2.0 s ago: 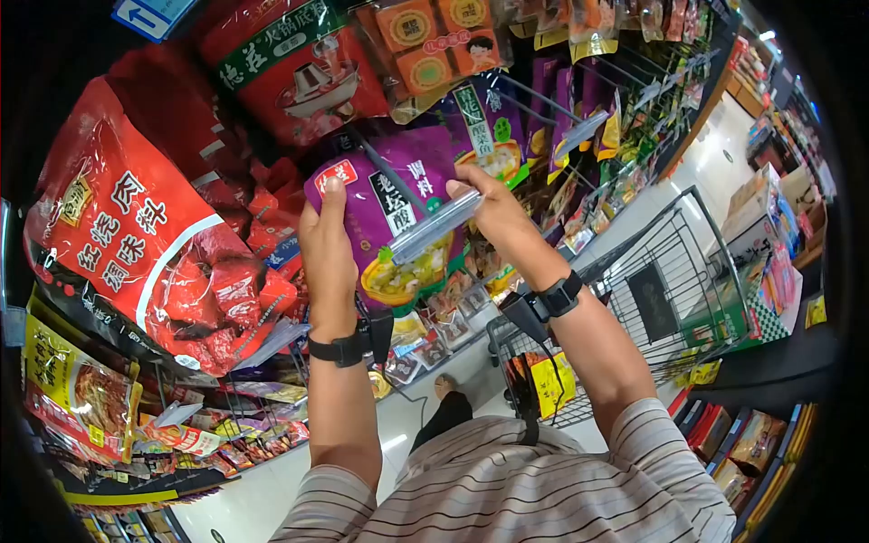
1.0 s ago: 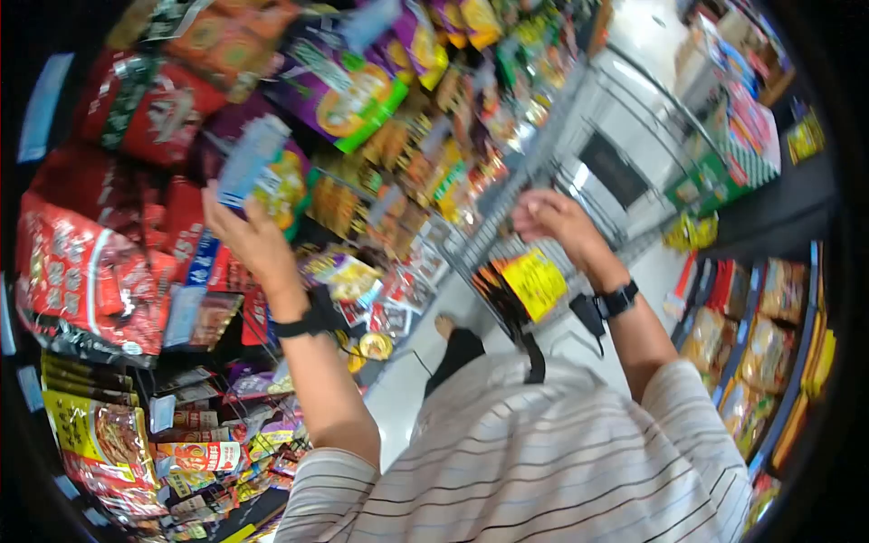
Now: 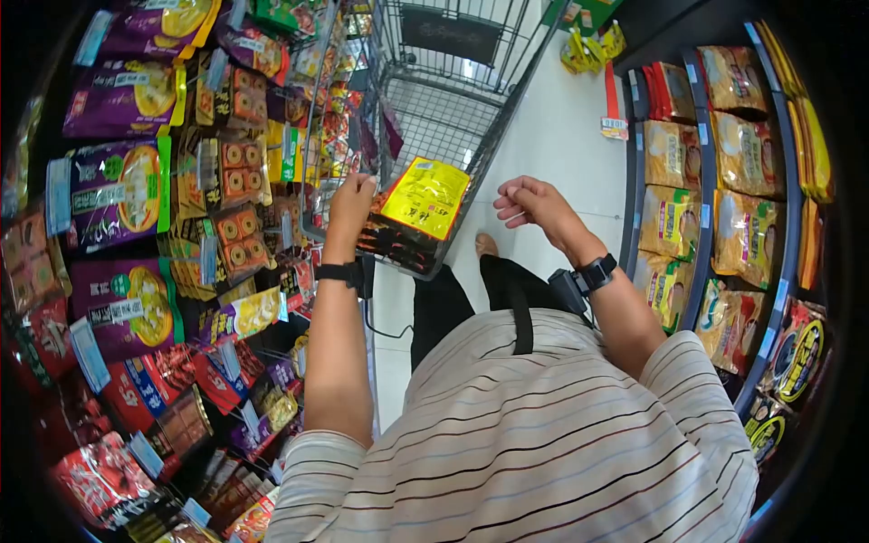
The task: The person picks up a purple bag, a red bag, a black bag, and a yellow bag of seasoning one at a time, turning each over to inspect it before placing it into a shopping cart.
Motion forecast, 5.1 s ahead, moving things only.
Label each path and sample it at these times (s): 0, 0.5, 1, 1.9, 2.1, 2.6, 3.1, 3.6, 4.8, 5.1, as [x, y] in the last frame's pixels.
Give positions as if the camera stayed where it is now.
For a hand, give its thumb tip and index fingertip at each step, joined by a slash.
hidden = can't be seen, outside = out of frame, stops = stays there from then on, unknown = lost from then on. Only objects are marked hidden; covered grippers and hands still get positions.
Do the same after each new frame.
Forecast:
purple pickled fish seasoning bag: [391, 132] [390, 118] [386, 113] [421, 122] [396, 147] [322, 240] [315, 278] [312, 290] [301, 271] [277, 259]
left hand: [373, 177]/[369, 179] [394, 130]/[378, 139] [403, 124]/[385, 135] [292, 142]/[316, 127] [265, 234]/[276, 200] [308, 342]/[307, 294] [312, 367]/[311, 327] [316, 372]/[309, 337] [155, 374]/[153, 369] [148, 342]/[148, 337]
right hand: [512, 189]/[501, 193] [506, 207]/[498, 212] [485, 226]/[477, 225] [469, 125]/[452, 134] [467, 130]/[434, 131] [374, 221]/[345, 223] [359, 273]/[329, 270] [367, 320]/[342, 296] [339, 293]/[332, 278] [303, 285]/[300, 269]

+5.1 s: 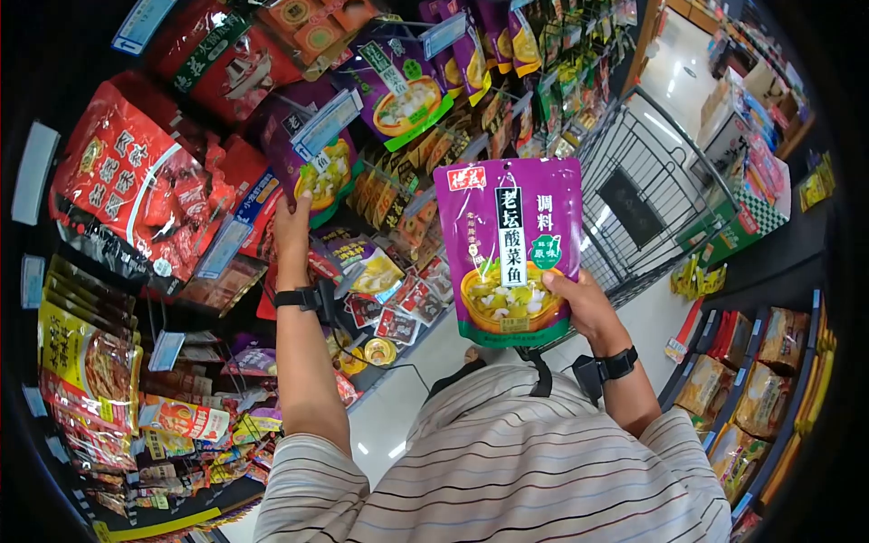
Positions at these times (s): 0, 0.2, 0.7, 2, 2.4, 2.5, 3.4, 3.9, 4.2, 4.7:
purple pickled fish seasoning bag: [512, 250] [496, 247] [483, 239] [453, 223] [431, 212] [419, 209] [380, 209] [366, 192] [359, 182] [354, 177]
left hand: [306, 193]/[297, 192] [306, 190]/[304, 195] [300, 187]/[302, 186] [310, 178]/[303, 191] [318, 190]/[325, 191] [328, 184]/[338, 181] [308, 187]/[315, 174] [297, 165]/[316, 162] [289, 159]/[307, 153] [286, 155]/[301, 151]
right hand: [545, 276]/[534, 267] [529, 271]/[520, 265] [520, 261]/[510, 260] [496, 245]/[486, 242] [477, 231]/[465, 228] [467, 227]/[455, 225] [435, 214]/[427, 216] [422, 196]/[417, 199] [415, 187]/[411, 192] [409, 181]/[407, 187]

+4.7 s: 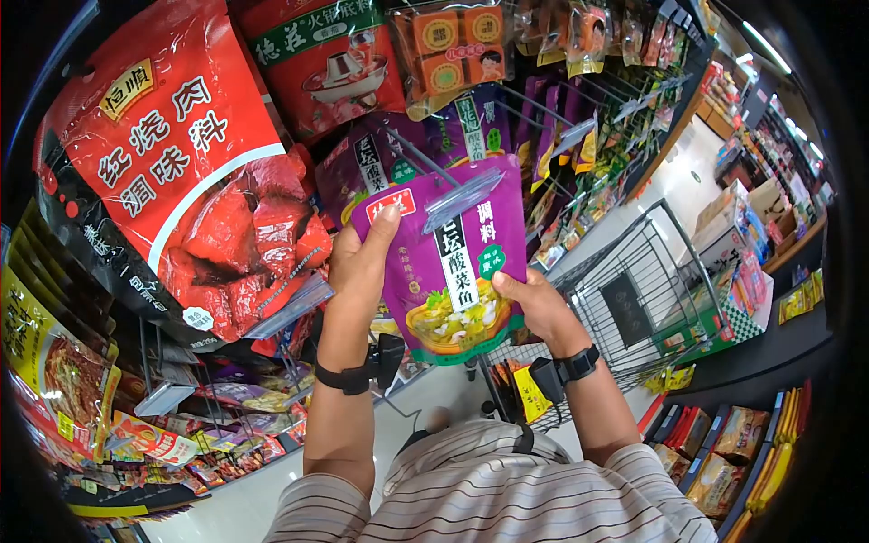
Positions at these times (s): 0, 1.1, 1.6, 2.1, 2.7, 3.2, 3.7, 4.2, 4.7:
purple pickled fish seasoning bag: [451, 258] [417, 200] [405, 192] [409, 186] [387, 182] stops
purple pickled fish seasoning bag: hidden hidden hidden hidden hidden [548, 324] [548, 324] [553, 313] [617, 328]
left hand: [390, 208]/[400, 206] [365, 218]/[342, 199] [390, 226]/[371, 202] [440, 208]/[433, 212] [415, 182]/[402, 151] [503, 307]/[499, 299] [550, 346]/[539, 345] [552, 329]/[536, 331] [617, 320]/[612, 331]
right hand: [496, 275]/[481, 274] [451, 217]/[442, 218] [432, 205]/[425, 207] [463, 223]/[463, 210] [546, 293]/[535, 283] [602, 351]/[592, 348] [615, 394]/[607, 394] [633, 394]/[623, 394] [617, 371]/[636, 343]

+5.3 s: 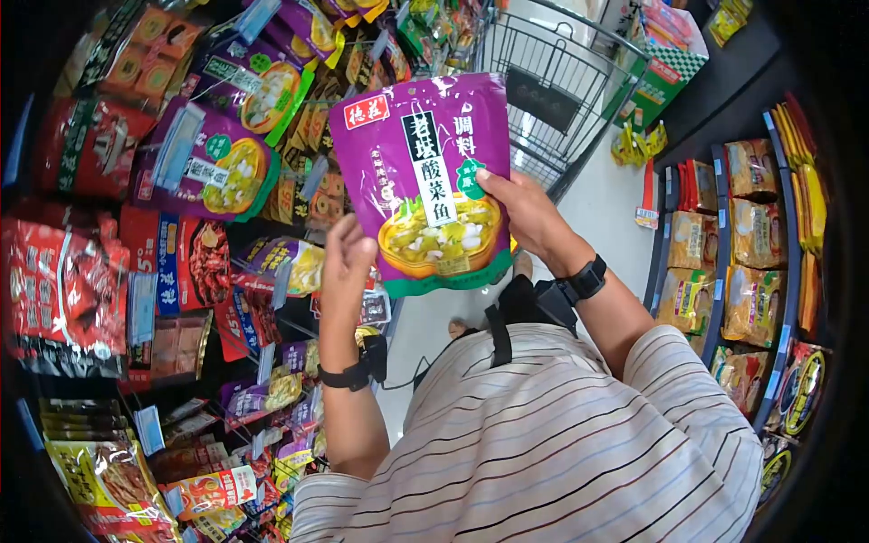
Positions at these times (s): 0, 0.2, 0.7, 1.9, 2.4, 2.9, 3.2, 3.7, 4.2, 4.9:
purple pickled fish seasoning bag: [429, 183] [384, 215] [320, 258] [327, 218] [268, 273] [279, 283] [278, 285] [277, 291] [270, 292] [308, 243]
left hand: [370, 238]/[355, 216] [362, 283]/[367, 264] [313, 321]/[324, 306] [287, 300]/[264, 282] [305, 296]/[323, 265] [332, 296]/[342, 271] [316, 302]/[335, 273] [315, 302]/[333, 272] [304, 300]/[321, 270] [306, 272]/[292, 252]
right hand: [479, 173]/[459, 176] [430, 202]/[415, 205] [353, 273]/[343, 261] [368, 235]/[358, 224] [329, 373]/[291, 319] [341, 326]/[336, 320] [350, 311]/[342, 306] [338, 323]/[333, 315] [329, 354]/[310, 314] [351, 264]/[341, 246]

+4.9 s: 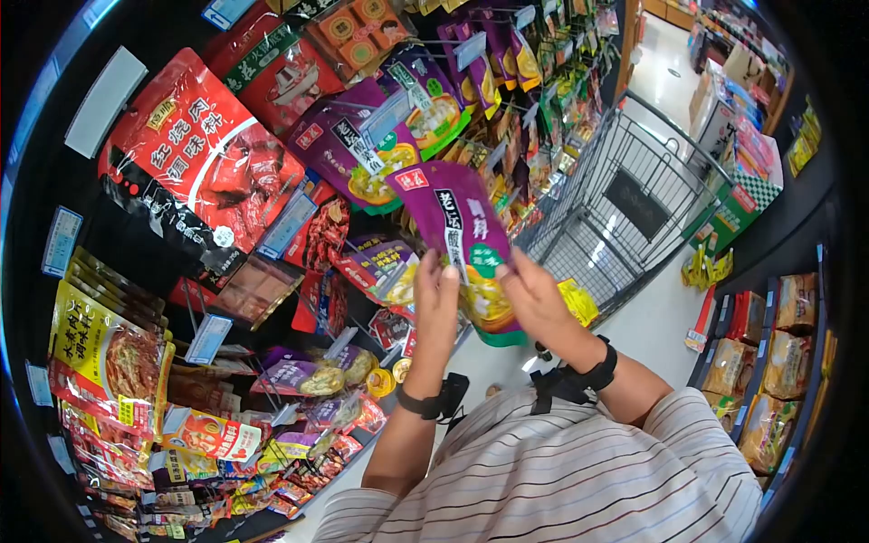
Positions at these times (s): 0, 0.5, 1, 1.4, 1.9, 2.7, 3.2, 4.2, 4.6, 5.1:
purple pickled fish seasoning bag: [459, 247] [450, 263] [410, 234] [406, 206] [403, 196] [402, 186] [380, 184] [367, 167] stops
left hand: [451, 269]/[433, 251] [414, 282]/[426, 272] [373, 253]/[390, 250] [363, 224]/[384, 218] [360, 218]/[376, 212] [357, 203]/[375, 198] [339, 189]/[352, 191] [349, 208]/[335, 201] [560, 377]/[592, 357] [661, 454]/[712, 464]
right hand: [500, 273]/[492, 258] [497, 252]/[479, 249] [476, 192]/[465, 180] [431, 151]/[421, 136] [430, 135]/[418, 125] [424, 123]/[415, 111] [426, 132]/[419, 114] [569, 265]/[556, 251] [583, 294]/[574, 287] [597, 318]/[588, 312]

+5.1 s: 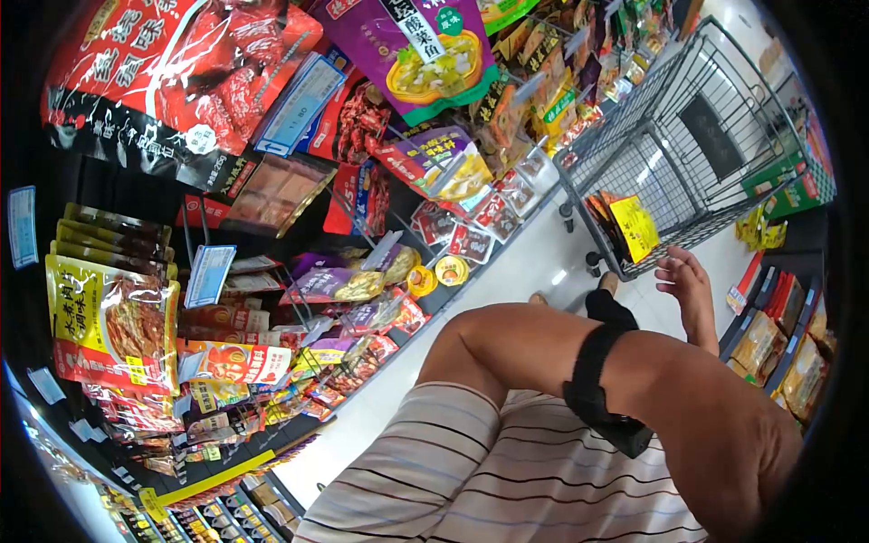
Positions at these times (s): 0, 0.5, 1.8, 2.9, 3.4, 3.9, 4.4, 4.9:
red and blue crayfish seasoning bag: hidden hidden hidden hidden [634, 210] [687, 159] [661, 198] [567, 236]
yellow seasoning bag: [634, 227] [634, 227] [643, 212] [639, 214] [643, 191] hidden hidden hidden
right hand: [678, 261]/[668, 250] [678, 222]/[668, 217] [626, 241]/[621, 236] [618, 230]/[618, 233] [644, 209]/[642, 212] [698, 159]/[697, 157] [703, 188]/[696, 177] [633, 168]/[617, 168]

